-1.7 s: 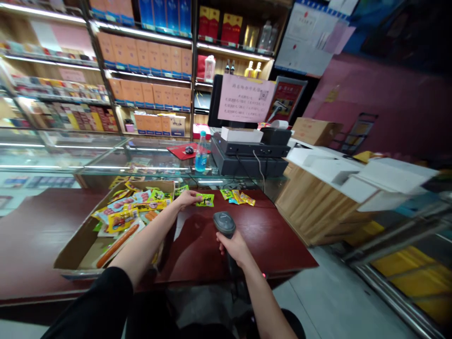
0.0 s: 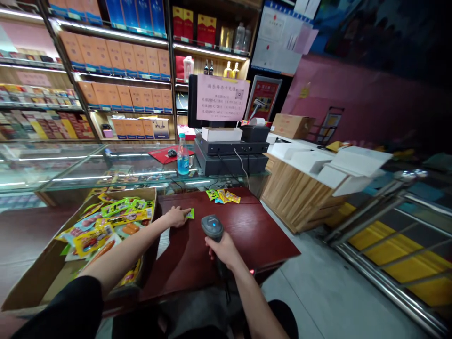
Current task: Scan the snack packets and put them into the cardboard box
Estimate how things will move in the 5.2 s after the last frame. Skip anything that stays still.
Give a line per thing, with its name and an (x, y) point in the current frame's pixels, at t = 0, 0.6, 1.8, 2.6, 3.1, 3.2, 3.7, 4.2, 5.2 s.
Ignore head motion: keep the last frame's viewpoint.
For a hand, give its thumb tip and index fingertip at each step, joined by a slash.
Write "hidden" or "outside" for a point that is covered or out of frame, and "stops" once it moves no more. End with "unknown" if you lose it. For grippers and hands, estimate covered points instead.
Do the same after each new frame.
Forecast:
gray barcode scanner: (213, 231) (207, 235) (189, 232) (246, 229) (229, 226) (219, 226) (206, 232) stops
yellow-orange snack packet: (232, 197) (232, 197) (232, 197) (232, 197) (214, 211) (201, 214) (191, 220) (193, 210) (191, 213)
green snack packet: (212, 194) (212, 194) (212, 194) (212, 194) (192, 200) (183, 201) (176, 204) hidden hidden
left hand: (187, 217)/(191, 210) (192, 216)/(189, 210) (123, 198)/(116, 195) (234, 202)/(231, 190) (212, 216)/(213, 207) (202, 219)/(203, 212) (190, 227)/(189, 214) (190, 209)/(190, 206) (188, 221)/(192, 214)
right hand: (205, 238)/(208, 243) (199, 244)/(202, 248) (181, 243)/(185, 245) (237, 234)/(239, 236) (220, 231)/(223, 234) (211, 233)/(214, 236) (197, 240)/(201, 245) stops

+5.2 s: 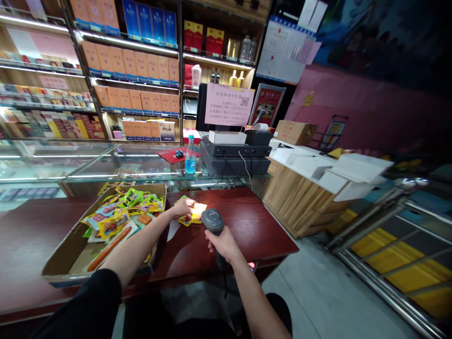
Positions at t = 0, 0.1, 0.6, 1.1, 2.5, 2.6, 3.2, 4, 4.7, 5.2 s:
gray barcode scanner: (213, 225) (213, 225) (198, 224) (207, 224) (216, 226) (216, 226) (213, 223) (217, 225) stops
yellow-orange snack packet: (198, 208) (197, 208) (147, 204) hidden hidden hidden hidden hidden hidden hidden
yellow snack packet: (186, 219) (186, 219) (186, 219) (186, 219) (199, 212) (198, 212) hidden hidden hidden hidden
blue snack packet: (183, 209) (183, 209) (183, 209) (183, 209) (183, 209) (183, 209) (183, 209) (188, 208) (197, 215) (199, 212)
left hand: (195, 214)/(198, 209) (195, 214)/(198, 209) (151, 192)/(147, 187) (184, 206)/(185, 201) (200, 215)/(198, 214) (201, 214)/(198, 211) (147, 187)/(142, 185) (183, 208)/(185, 209) (197, 215)/(195, 212) (198, 214)/(196, 211)
right hand: (204, 232)/(207, 237) (204, 232)/(207, 237) (188, 232)/(192, 237) (198, 232)/(202, 236) (208, 233)/(210, 237) (208, 233)/(210, 238) (203, 230)/(207, 236) (209, 232)/(212, 237) (205, 232)/(207, 237) (208, 233)/(211, 238)

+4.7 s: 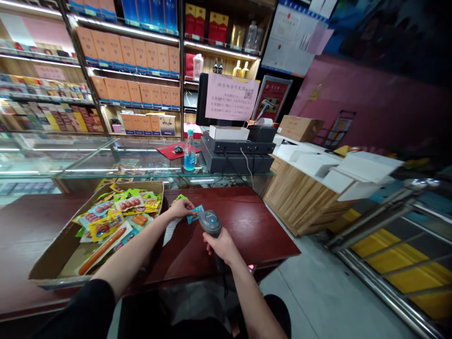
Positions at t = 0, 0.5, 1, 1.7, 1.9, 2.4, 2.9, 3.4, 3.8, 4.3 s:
gray barcode scanner: (210, 226) (214, 228) (193, 222) (203, 224) (211, 226) (216, 229) (212, 230) stops
blue snack packet: (195, 214) (197, 211) (158, 192) (130, 222) (130, 222) (130, 222) (130, 222) (130, 222) (130, 222) hidden
green snack packet: (182, 199) (182, 199) (182, 199) (180, 202) (183, 199) (184, 209) (195, 214) (194, 214) (195, 213) (185, 202)
left hand: (195, 215)/(193, 211) (196, 213)/(194, 211) (158, 196)/(152, 192) (178, 200)/(179, 197) (181, 202)/(184, 195) (187, 210)/(185, 201) (195, 215)/(192, 209) (194, 215)/(195, 210) (194, 213)/(193, 208) (183, 201)/(181, 196)
right hand: (203, 234)/(204, 239) (206, 235)/(208, 240) (186, 232)/(188, 235) (195, 233)/(198, 236) (203, 234)/(206, 238) (207, 237)/(210, 241) (204, 239)/(207, 243) (203, 240)/(206, 244) stops

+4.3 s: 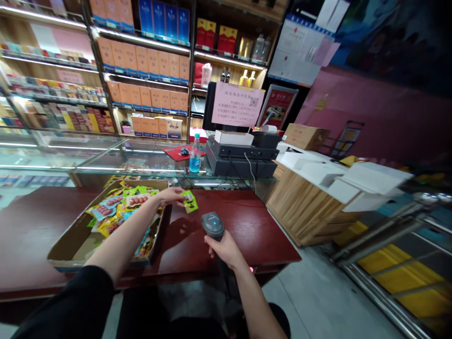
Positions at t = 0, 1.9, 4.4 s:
gray barcode scanner: (213, 229) (164, 231) (175, 188)
shallow cardboard box: (117, 224) (231, 217) (234, 180)
pile of assorted snack packets: (125, 213) (226, 206) hidden
left hand: (188, 199)/(186, 195) (179, 237)/(182, 232) (186, 193)/(190, 188)
right hand: (203, 237)/(207, 240) (241, 232)/(251, 230) (267, 177)/(269, 188)

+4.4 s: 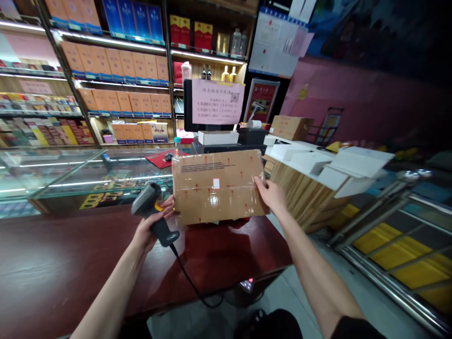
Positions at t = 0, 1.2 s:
gray barcode scanner: (150, 206) outside
shallow cardboard box: (220, 186) (118, 252)
left hand: (164, 211)/(170, 203) outside
right hand: (255, 178)/(259, 189) (137, 309)/(127, 289)

